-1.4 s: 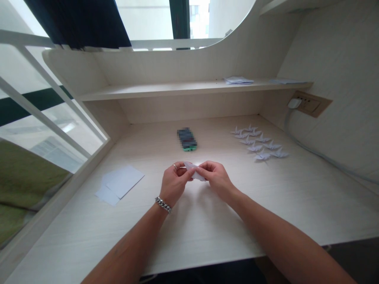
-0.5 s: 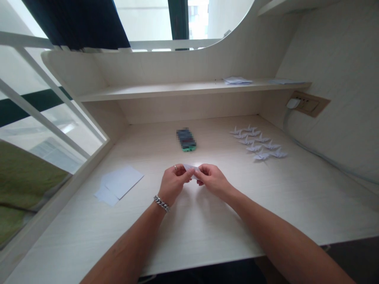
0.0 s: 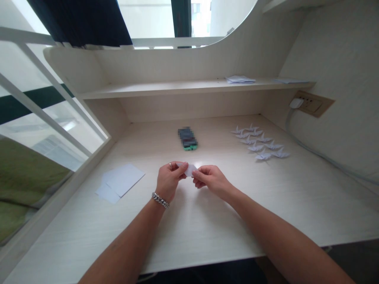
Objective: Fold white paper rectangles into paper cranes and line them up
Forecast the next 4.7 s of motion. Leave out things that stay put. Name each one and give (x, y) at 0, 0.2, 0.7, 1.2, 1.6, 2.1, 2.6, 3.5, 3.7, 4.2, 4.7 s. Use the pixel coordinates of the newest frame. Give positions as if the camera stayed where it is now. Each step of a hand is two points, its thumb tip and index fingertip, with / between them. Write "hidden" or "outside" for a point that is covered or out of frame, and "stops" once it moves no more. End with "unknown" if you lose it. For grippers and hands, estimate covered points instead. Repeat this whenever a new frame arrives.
partly folded white paper: (189, 169) (189, 168) (193, 170) (195, 169) (195, 169) (196, 170) (196, 169) (199, 166) (199, 165) (200, 166) (200, 169)
left hand: (190, 164)/(188, 167) (187, 161)/(184, 165) (194, 166)/(191, 169) (192, 167)/(190, 163) (192, 168)/(189, 164) (195, 170)/(191, 167) stops
right hand: (191, 171)/(195, 180) (192, 170)/(194, 179) (193, 170)/(194, 168) (199, 169)/(195, 166) (199, 169)/(196, 165) (198, 167)/(197, 163) (196, 167)/(193, 173) (204, 157)/(203, 164) (204, 157)/(202, 163) (200, 161)/(200, 163) (198, 165)/(201, 162)

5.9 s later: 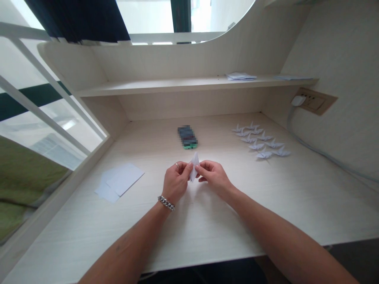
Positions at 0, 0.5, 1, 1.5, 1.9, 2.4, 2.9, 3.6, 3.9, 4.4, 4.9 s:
partly folded white paper: (194, 166) (196, 167) (189, 168) (191, 171) (193, 174) (192, 171) (195, 170) (195, 165) (196, 168) (195, 169) (195, 172)
left hand: (194, 164)/(193, 172) (200, 171)/(195, 178) (196, 167)/(193, 172) (195, 167)/(191, 169) (195, 168)/(193, 172) (199, 173)/(195, 172) (195, 167)/(196, 170) (179, 156)/(179, 157) (196, 168)/(193, 163) (195, 168)/(193, 164) (196, 172)/(195, 169)
right hand: (194, 166)/(197, 172) (197, 165)/(198, 170) (193, 170)/(197, 177) (197, 170)/(197, 175) (195, 171)/(196, 173) (197, 169)/(196, 172) (197, 167)/(197, 169) (201, 162)/(200, 162) (199, 165)/(197, 163) (198, 168)/(196, 165) (197, 170)/(195, 168)

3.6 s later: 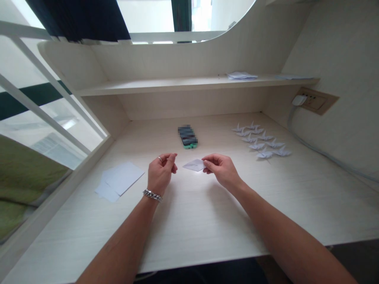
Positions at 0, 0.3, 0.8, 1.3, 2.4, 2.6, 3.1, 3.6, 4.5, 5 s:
partly folded white paper: (195, 165) (197, 167) (195, 168) (196, 171) (197, 174) stops
left hand: (180, 155)/(179, 157) (197, 168)/(193, 162) (195, 168)/(194, 164) (197, 171)/(195, 168) (197, 172)/(194, 169) (197, 173)/(195, 171) (196, 172)/(195, 170) (198, 172)/(195, 169) (197, 175)/(196, 170) (198, 172)/(194, 169)
right hand: (201, 162)/(200, 162) (200, 165)/(197, 163) (199, 167)/(197, 165) (197, 170)/(195, 168) stops

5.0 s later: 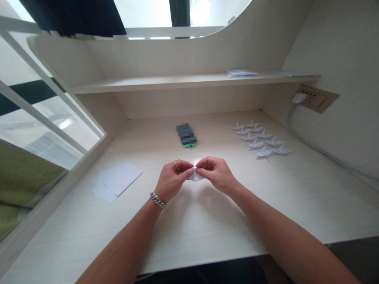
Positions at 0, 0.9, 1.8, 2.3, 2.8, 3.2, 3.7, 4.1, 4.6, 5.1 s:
right hand: (196, 170)/(196, 168) (198, 171)/(196, 166) (198, 175)/(197, 171) (203, 172)/(200, 166) (201, 166)/(200, 161) (201, 161)/(200, 162) (198, 169)/(196, 169) (198, 171)/(195, 172) (197, 173)/(195, 171) (196, 170)/(195, 171)

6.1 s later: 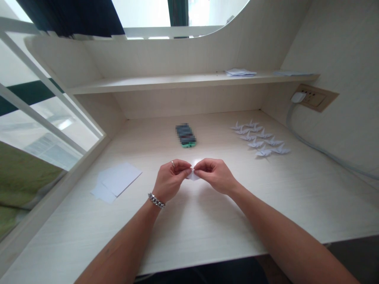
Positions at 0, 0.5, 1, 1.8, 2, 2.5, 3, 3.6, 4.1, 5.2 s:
partly folded white paper: (194, 174) (194, 172) (194, 173) (193, 172) (192, 172) (195, 175) (194, 175) (196, 181) (197, 173) (193, 168)
left hand: (194, 170)/(191, 167) (195, 170)/(189, 166) (194, 170)/(189, 167) (193, 170)/(188, 167) (192, 169)/(190, 164) (194, 171)/(194, 174) (191, 170)/(189, 172) (194, 177)/(194, 181) (184, 169)/(184, 173) (196, 169)/(192, 168)
right hand: (196, 172)/(193, 172) (194, 172)/(194, 169) (194, 171)/(195, 166) (195, 171)/(193, 166) (194, 171)/(195, 175) (197, 171)/(197, 176) (202, 172)/(201, 177) (197, 175)/(197, 180) (202, 169)/(203, 174) (195, 167)/(194, 171)

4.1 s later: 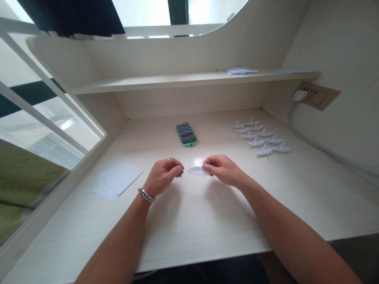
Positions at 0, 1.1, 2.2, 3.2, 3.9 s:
left hand: (185, 168)/(185, 172) (196, 168)/(193, 166) (196, 170)/(194, 166) (196, 170)/(194, 169) (196, 171)/(195, 171)
right hand: (203, 168)/(203, 173) (195, 166)/(195, 169) (197, 166)/(196, 165) (196, 170)/(195, 168) (196, 168)/(195, 168)

